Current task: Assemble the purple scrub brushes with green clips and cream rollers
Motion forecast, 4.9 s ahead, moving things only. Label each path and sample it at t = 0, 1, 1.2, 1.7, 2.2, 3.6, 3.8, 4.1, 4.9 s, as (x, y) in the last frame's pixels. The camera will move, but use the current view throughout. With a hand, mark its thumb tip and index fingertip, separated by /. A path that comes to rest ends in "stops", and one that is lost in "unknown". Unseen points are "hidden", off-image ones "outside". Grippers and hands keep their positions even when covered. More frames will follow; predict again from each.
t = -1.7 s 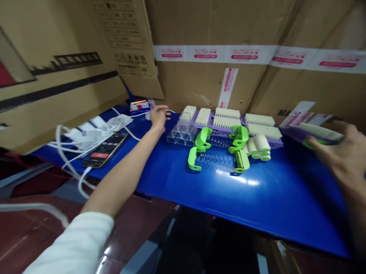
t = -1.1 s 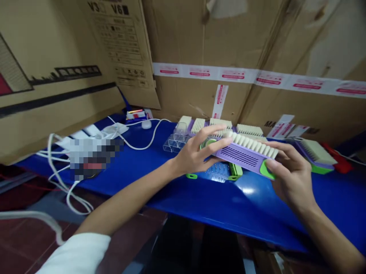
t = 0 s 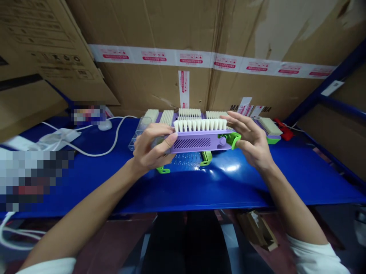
purple scrub brush body: (199, 137) (148, 92) (153, 94) (168, 105) (195, 127) hidden (255, 110) (249, 115) (233, 121)
green clip with pins: (232, 140) (207, 153) (204, 149) (203, 153) (206, 155) stops
clear plastic roller cover: hidden hidden hidden (141, 128) hidden (139, 163) (142, 162) (143, 157) (147, 156)
cream roller with green ends: hidden hidden hidden (139, 125) hidden hidden (231, 103) (225, 108) (202, 121)
left hand: (178, 145)/(178, 140) (148, 114)/(120, 97) (154, 117)/(128, 101) (165, 124)/(141, 106) (186, 143)/(172, 127) (148, 169)/(144, 148) (143, 163)/(136, 147) (145, 156)/(140, 148) (206, 131)/(207, 117)
right hand: (229, 143)/(225, 115) (208, 161)/(201, 149) (207, 161)/(199, 148) (205, 162)/(197, 148) (221, 151)/(226, 114) unknown

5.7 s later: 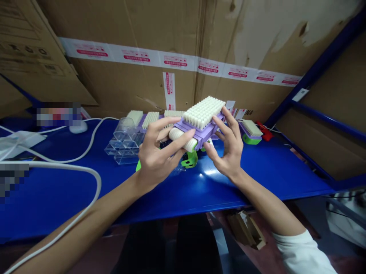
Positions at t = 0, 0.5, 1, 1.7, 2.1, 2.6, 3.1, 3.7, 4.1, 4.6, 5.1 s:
purple scrub brush body: (201, 120) (200, 121) (201, 121) (196, 119) (195, 124) (220, 117) (236, 122) (227, 125) stops
cream roller with green ends: (183, 139) (188, 143) (196, 145) (194, 148) (201, 160) (200, 169) (129, 118) (148, 121) (141, 111) (74, 107) (188, 135)
left hand: (186, 138)/(196, 132) (188, 143)/(197, 137) (196, 149)/(210, 141) (195, 149)/(202, 143) (205, 161)/(211, 157) (205, 167)/(205, 158) (130, 116)/(133, 115) (155, 121)/(149, 111) (150, 113)/(141, 101) (97, 108)/(86, 96) (183, 136)/(193, 133)
right hand: (204, 143)/(211, 115) (199, 151)/(208, 115) (205, 151)/(215, 113) (203, 142)/(204, 119) (206, 137)/(200, 119) (229, 123)/(230, 112) (232, 126)/(233, 119) (223, 131)/(226, 123) (224, 131)/(225, 123) (234, 119)/(236, 111) (224, 119)/(221, 116)

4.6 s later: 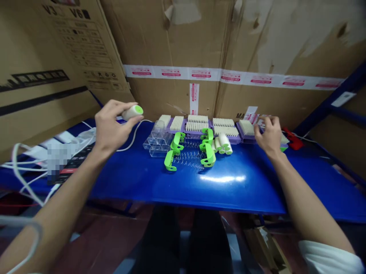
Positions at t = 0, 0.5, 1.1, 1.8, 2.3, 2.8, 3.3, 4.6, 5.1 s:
purple scrub brush body: (283, 139) (283, 139) (283, 139) (283, 139) (274, 137) (231, 122) (208, 144) (209, 152) (202, 139)
green clip with pins: (284, 148) (284, 148) (284, 148) (277, 148) (273, 148) (241, 141) hidden (226, 167) (218, 151)
clear plastic roller cover: hidden hidden hidden hidden hidden (206, 109) (178, 148) (177, 151) (170, 141)
cream roller with green ends: (133, 113) (209, 138) (243, 146) (235, 149) stops
cream roller with green ends: hidden hidden hidden hidden hidden (206, 110) (176, 145) hidden hidden
left hand: (146, 114)/(140, 105) (205, 138)/(213, 136) (149, 116)/(156, 116) (158, 123)/(161, 122) (158, 123)/(161, 122) (188, 141)/(181, 117) (186, 148)/(188, 153) (187, 158)/(185, 154) (180, 144)/(178, 139)
right hand: (255, 126)/(258, 119) (244, 126)/(241, 123) (241, 143)/(237, 143) (241, 142)/(239, 138) (263, 147)/(285, 130) (241, 136)/(253, 118) (220, 160)/(213, 132) (243, 152)/(224, 143) (219, 155)/(223, 130)

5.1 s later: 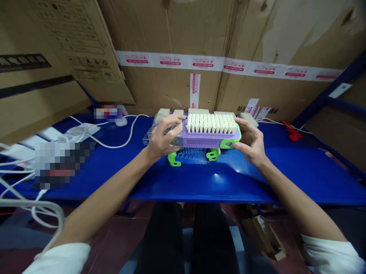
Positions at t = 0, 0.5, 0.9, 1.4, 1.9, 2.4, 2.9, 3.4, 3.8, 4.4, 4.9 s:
purple scrub brush body: (210, 130) (219, 131) (222, 135) (214, 127) (170, 100) (155, 93) (161, 96) (164, 99) (190, 122) (281, 92) (254, 105)
green clip with pins: (230, 142) (235, 134) (238, 128) (242, 122) (273, 88) (171, 144) (171, 151) (175, 153) stops
clear plastic roller cover: (174, 134) (176, 137) (178, 139) (180, 142) (151, 125) (141, 115) (145, 116) (146, 117) (167, 136) (139, 103) (155, 153)
cream roller with green ends: hidden hidden hidden hidden (153, 123) (143, 114) (146, 114) (148, 115) (169, 135) (262, 76) (231, 97)
left hand: (185, 138)/(184, 132) (191, 139)/(193, 144) (197, 143)/(199, 150) (189, 139)/(186, 139) (164, 119)/(151, 113) (156, 111)/(139, 108) (162, 115)/(142, 110) (164, 114)/(146, 110) (183, 131)/(173, 124) (159, 119)/(138, 94) (159, 164)/(160, 146)
right hand: (228, 147)/(230, 121) (223, 145)/(228, 120) (225, 145)/(227, 123) (239, 130)/(243, 111) (280, 85)/(274, 82) (175, 152)/(166, 144) (173, 160)/(166, 144) (173, 138)/(166, 120) (201, 127)/(194, 102) (271, 102)/(297, 83) (252, 114)/(265, 92)

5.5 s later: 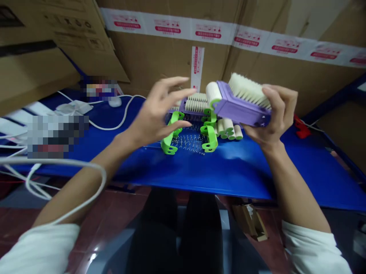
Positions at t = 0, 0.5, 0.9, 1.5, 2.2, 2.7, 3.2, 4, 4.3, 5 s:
purple scrub brush body: (246, 101) (237, 90) (221, 93) (219, 84) (240, 98) (282, 105) (271, 113) stops
cream roller with green ends: (214, 94) (209, 118) (204, 119) (203, 119) (209, 126) (151, 82) (155, 86) (162, 91) (169, 95) (215, 125)
left hand: (191, 129)/(192, 93) (200, 117)/(212, 111) (203, 119)/(213, 118) (207, 124)/(218, 124) (208, 130)/(219, 132) (152, 85)/(151, 72) (155, 89)/(153, 78) (165, 94)/(163, 86) (176, 99)/(169, 88) (203, 138)/(198, 103)
right hand: (236, 114)/(251, 87) (215, 129)/(214, 103) (212, 128)/(206, 114) unknown

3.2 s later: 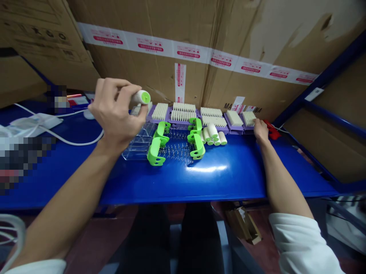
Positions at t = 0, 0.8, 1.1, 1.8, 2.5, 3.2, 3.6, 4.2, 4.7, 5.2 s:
cream roller with green ends: (141, 97) (149, 103) (156, 107) (202, 133) (221, 135) stops
left hand: (141, 101)/(139, 90) (151, 105)/(149, 98) (162, 110)/(155, 100) (192, 146)/(186, 114) (150, 108)/(150, 95) (76, 88)/(71, 76) (96, 91)/(97, 85) (111, 96)/(113, 92) (118, 99)/(120, 98) (134, 105)/(137, 105)
right hand: (255, 120)/(251, 122) (254, 122)/(250, 122) (255, 119)/(257, 117) (198, 140)/(204, 113) (219, 145)/(215, 128) (236, 117)/(234, 118) (229, 118)/(228, 119) (226, 118)/(223, 122) (228, 116)/(225, 123) (233, 116)/(227, 122)

